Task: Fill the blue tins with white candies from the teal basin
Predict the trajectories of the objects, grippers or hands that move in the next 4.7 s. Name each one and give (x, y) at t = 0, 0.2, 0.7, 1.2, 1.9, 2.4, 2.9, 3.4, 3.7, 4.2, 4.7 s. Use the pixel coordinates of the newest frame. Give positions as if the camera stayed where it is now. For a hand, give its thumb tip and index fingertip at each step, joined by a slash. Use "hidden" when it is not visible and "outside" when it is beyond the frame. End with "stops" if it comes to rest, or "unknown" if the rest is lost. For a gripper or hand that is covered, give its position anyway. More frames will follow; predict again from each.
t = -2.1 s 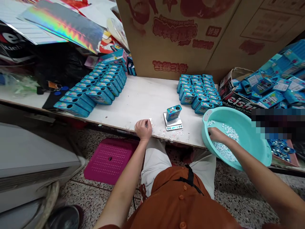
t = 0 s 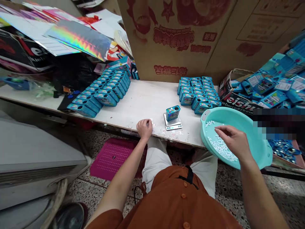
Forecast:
blue candy tin: (173, 113) (173, 113) (173, 113) (174, 113) (170, 111) (100, 101) (92, 100) hidden hidden hidden hidden
blue candy tin: (187, 99) (187, 99) (187, 99) (187, 99) (187, 99) (187, 99) (187, 99) (187, 99) (191, 100) (175, 109) (174, 113)
left hand: (151, 121)/(151, 121) (155, 120)/(155, 119) (168, 115)/(167, 111) (175, 116)/(174, 111) (168, 113)/(166, 108) (98, 105)/(101, 101) (121, 100)/(118, 91) (189, 101)/(192, 96) (190, 100)/(194, 101) (177, 110)/(178, 104) (176, 116)/(176, 107)
right hand: (217, 130)/(215, 130) (222, 136)/(221, 135) (182, 107)/(181, 107) (204, 113)/(200, 115) (229, 139)/(225, 138) unknown

